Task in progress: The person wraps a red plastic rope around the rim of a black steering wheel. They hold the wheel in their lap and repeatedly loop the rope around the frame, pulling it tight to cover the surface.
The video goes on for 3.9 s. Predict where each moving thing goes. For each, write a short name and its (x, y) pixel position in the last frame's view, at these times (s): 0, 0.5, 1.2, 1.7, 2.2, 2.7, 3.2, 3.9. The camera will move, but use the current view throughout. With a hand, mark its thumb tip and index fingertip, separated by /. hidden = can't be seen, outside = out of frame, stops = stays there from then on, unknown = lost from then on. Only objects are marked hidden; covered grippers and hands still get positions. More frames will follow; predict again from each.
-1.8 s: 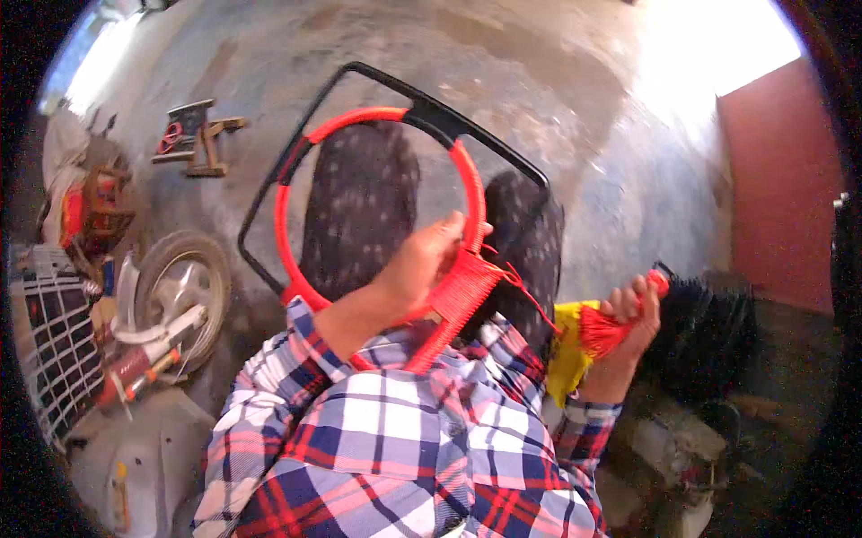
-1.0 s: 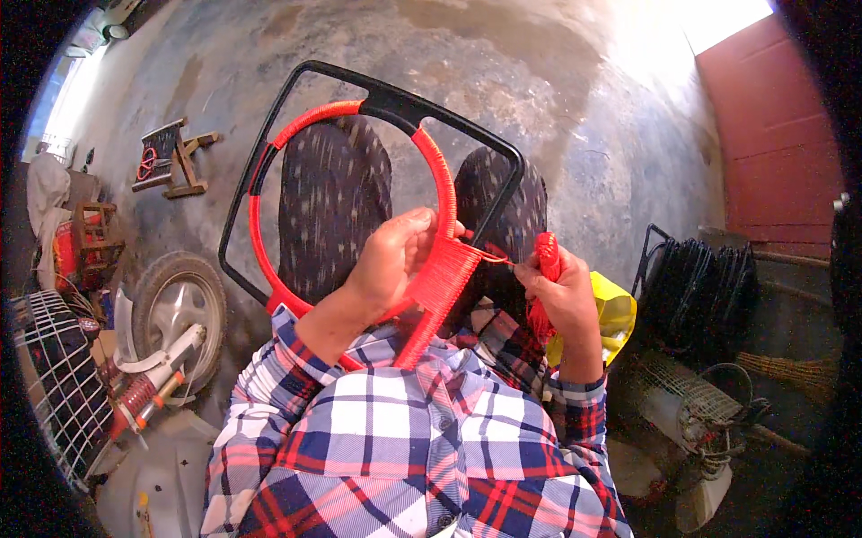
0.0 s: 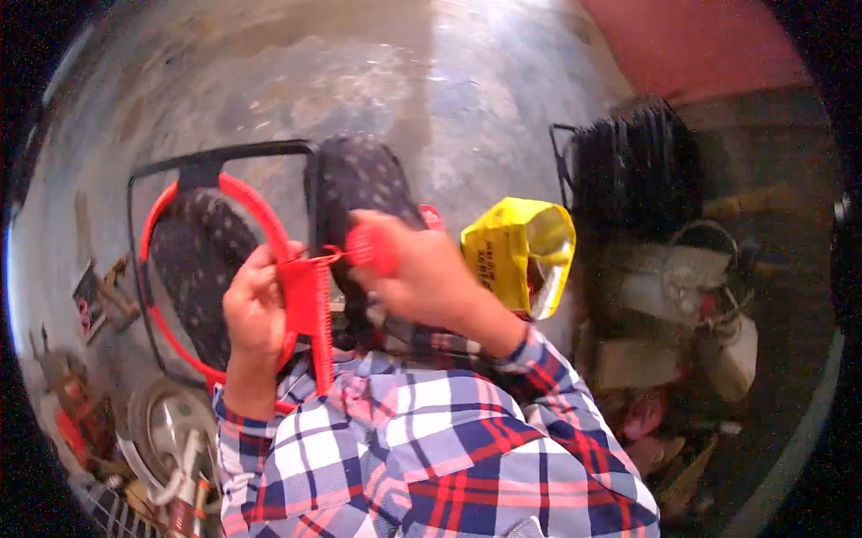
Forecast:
black metal frame with red-wrapped ring: (226, 276) (224, 268) (219, 264) (214, 273) (211, 284) (212, 283) (222, 289) (224, 289)
bundle of red plastic rope: (373, 252) (324, 265) (326, 257) (329, 257) (337, 256) (340, 255) (362, 253) (408, 259)
left hand: (266, 268)/(290, 243) (256, 273)/(278, 241) (248, 274)/(270, 240) (251, 273)/(270, 244) (260, 267)/(277, 246) (263, 267)/(281, 245) (273, 269)/(294, 241) (279, 275)/(298, 242)
right hand: (360, 269)/(364, 213) (333, 290)/(345, 271) (329, 282)/(344, 265) (325, 283)/(340, 266) (330, 279)/(342, 259) (332, 279)/(340, 255) (346, 280)/(350, 258) (370, 253)/(381, 249)

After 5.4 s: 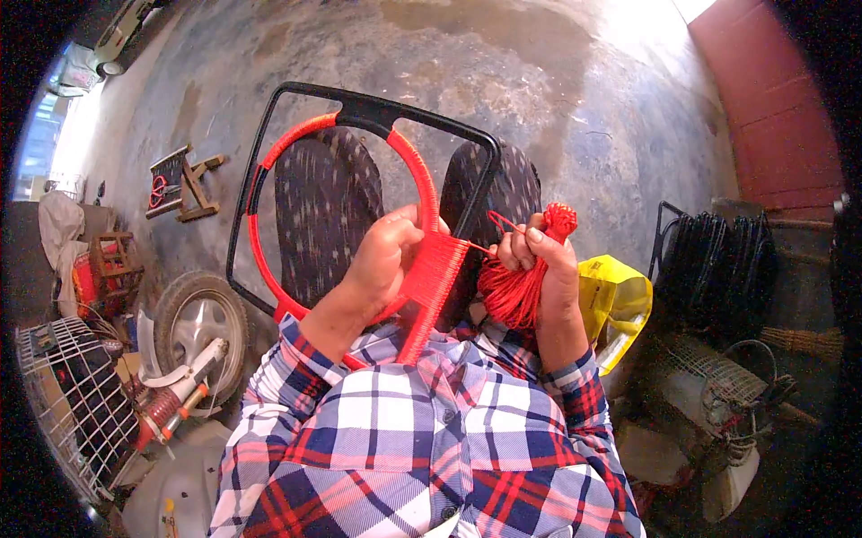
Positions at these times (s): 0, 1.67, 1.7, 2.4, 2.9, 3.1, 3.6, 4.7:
bundle of red plastic rope: (528, 272) (565, 223) (551, 210) (416, 179) (442, 212) (518, 227) (599, 272) (558, 274)
left hand: (419, 230)/(441, 225) (410, 214)/(432, 203) (405, 209)/(427, 197) (423, 241)/(432, 207) (433, 239)/(449, 221) (421, 228)/(438, 220) stops
right hand: (535, 231)/(536, 239) (561, 211)/(565, 194) (545, 207)/(550, 186) (485, 243)/(500, 232) (482, 247)/(488, 221) (569, 229)/(558, 217) (606, 230)/(603, 220) (548, 247)/(549, 234)

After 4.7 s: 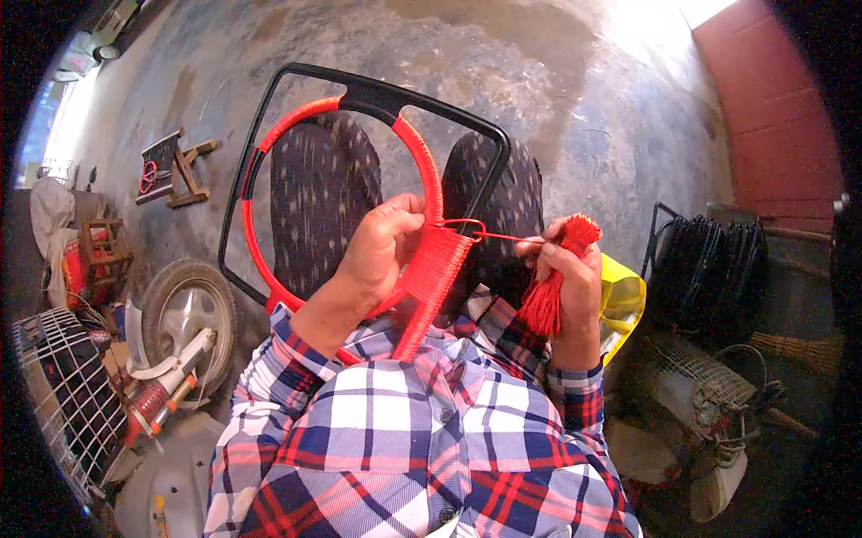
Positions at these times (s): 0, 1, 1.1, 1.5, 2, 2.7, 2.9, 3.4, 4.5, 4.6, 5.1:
bundle of red plastic rope: (559, 272) (564, 281) (564, 281) (565, 281) (563, 284) (572, 294) (568, 305) (621, 268) (517, 276) (518, 275) (528, 276)
left hand: (420, 215)/(435, 207) (424, 215)/(438, 209) (424, 215)/(438, 209) (420, 221)/(439, 212) (424, 227)/(441, 216) (444, 240)/(458, 227) (448, 240)/(459, 222) (434, 220)/(461, 215) (442, 217)/(454, 230) (437, 214)/(447, 226) (433, 213)/(440, 212)
right hand: (549, 243)/(551, 230) (585, 252)/(580, 240) (584, 254)/(579, 238) (584, 254)/(578, 237) (580, 256)/(574, 237) (596, 270)/(595, 248) (596, 281)/(596, 260) (621, 235)/(622, 227) (485, 257)/(491, 268) (485, 257)/(491, 266) (499, 250)/(502, 260)

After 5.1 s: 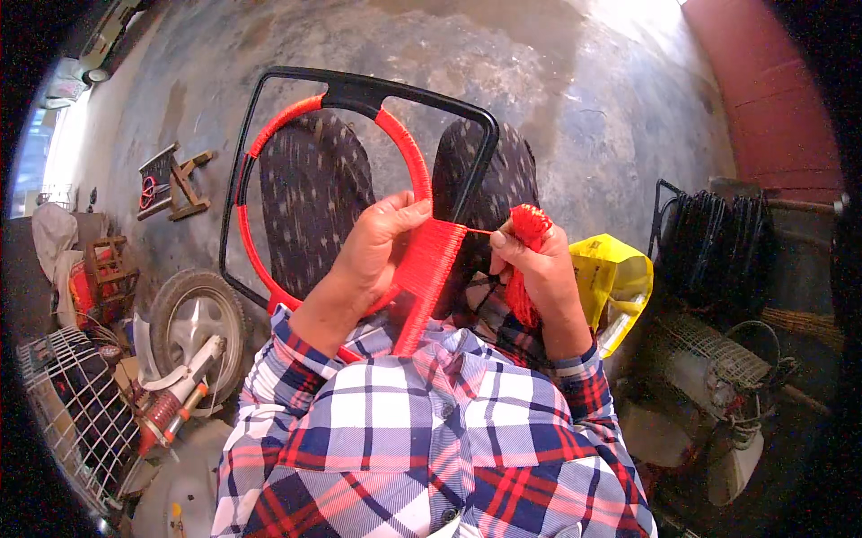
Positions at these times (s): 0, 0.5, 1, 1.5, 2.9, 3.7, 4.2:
black metal frame with red-wrapped ring: (345, 208) (345, 209) (346, 208) (347, 209) (345, 209) (342, 207) (349, 168)
left hand: (423, 203)/(430, 202) (415, 199)/(417, 207) (413, 202)/(408, 216) (416, 207)/(411, 221) (423, 213)/(426, 222) (432, 219)/(432, 209) (436, 290)/(365, 157)
right hand: (494, 236)/(498, 247) (495, 235)/(500, 247) (498, 232)/(500, 241) (501, 229)/(503, 239) (500, 232)/(504, 237) (514, 220)/(508, 211) (514, 230)/(498, 208)

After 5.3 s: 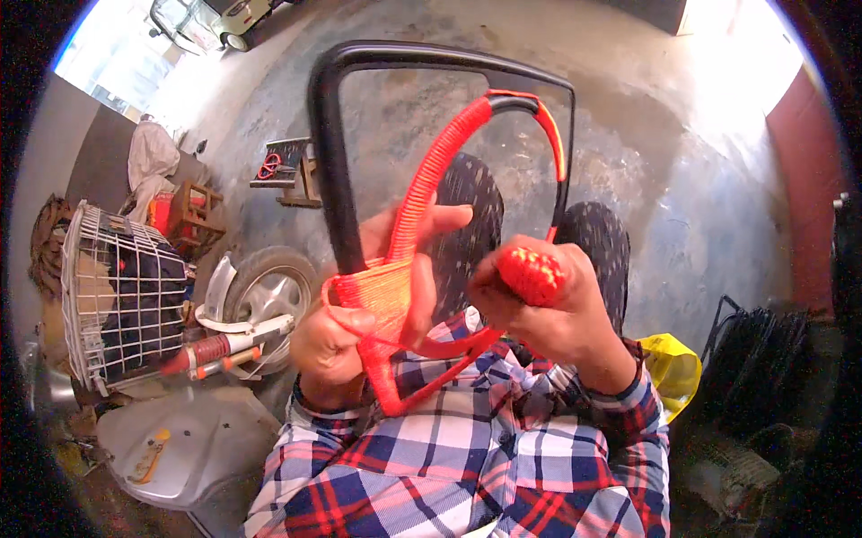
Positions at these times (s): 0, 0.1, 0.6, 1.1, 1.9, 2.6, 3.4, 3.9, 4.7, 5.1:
black metal frame with red-wrapped ring: (447, 222) (468, 232) (488, 236) (492, 235) (491, 240) (500, 242) (501, 241) (502, 243) (501, 245) (490, 245)
bundle of red plastic rope: (531, 276) (513, 271) (509, 255) (506, 281) (496, 297) (514, 274) (515, 266) (501, 283) (501, 290) (489, 297)
left hand: (372, 327)/(431, 198) (384, 322)/(452, 215) (402, 298)/(475, 210) (373, 310)/(464, 222) (435, 306)/(486, 224) (414, 316)/(481, 222) (375, 313)/(477, 223) (435, 305)/(490, 217) (474, 287)/(501, 217) (485, 276)/(483, 206)
right hand: (483, 303)/(486, 291) (464, 293)/(470, 281) (458, 266)/(469, 251) (462, 277)/(475, 260) (465, 307)/(476, 266) (482, 291)/(479, 257) (476, 289)/(472, 251) (483, 290)/(477, 245) (476, 300)/(482, 258) (478, 288)/(478, 254)

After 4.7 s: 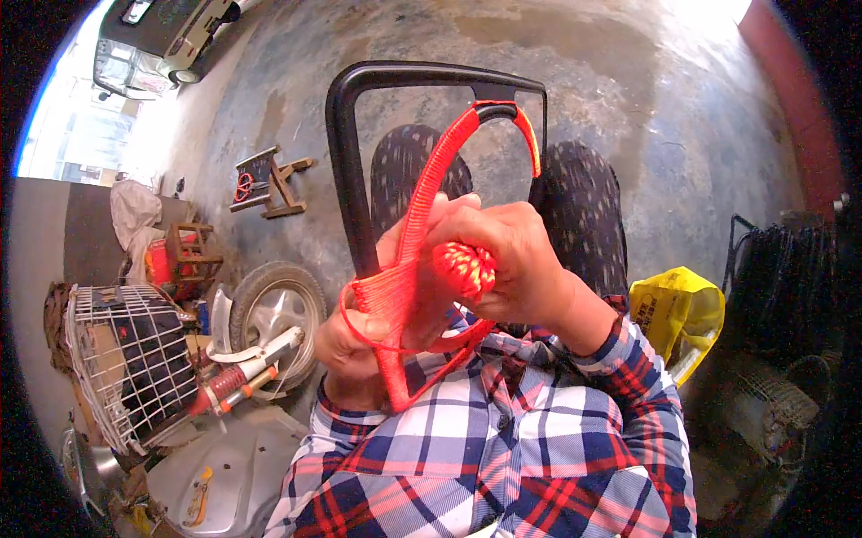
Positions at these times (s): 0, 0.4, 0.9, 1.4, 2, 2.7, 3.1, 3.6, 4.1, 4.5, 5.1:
black metal frame with red-wrapped ring: (440, 226) (436, 225) (438, 224) (437, 135) (454, 189) (441, 210) (425, 213) (420, 212) (421, 206) (422, 208) (435, 208)
bundle of red plastic rope: (465, 270) (451, 281) (521, 222) (578, 235) (575, 248) (577, 265) (578, 273) (694, 251) (583, 291) (555, 233) (561, 200)
left hand: (407, 288)/(443, 191) (427, 268)/(427, 181) (372, 319)/(424, 192) (461, 321)/(423, 131) (513, 271)/(485, 178) (521, 240)/(523, 244) (514, 223)/(514, 230) (536, 227)/(536, 235) (540, 224)/(541, 227) (547, 226)/(554, 230) (556, 238)/(560, 241)
right hand: (442, 285)/(431, 242) (440, 273)/(425, 240) (460, 231)/(478, 224) (527, 213)/(525, 218) (537, 231)/(542, 233) (548, 249)/(551, 251) (560, 258)/(565, 261) (706, 210)/(704, 211) (566, 265)/(564, 209) (561, 225)/(580, 141) (559, 194)/(562, 165)

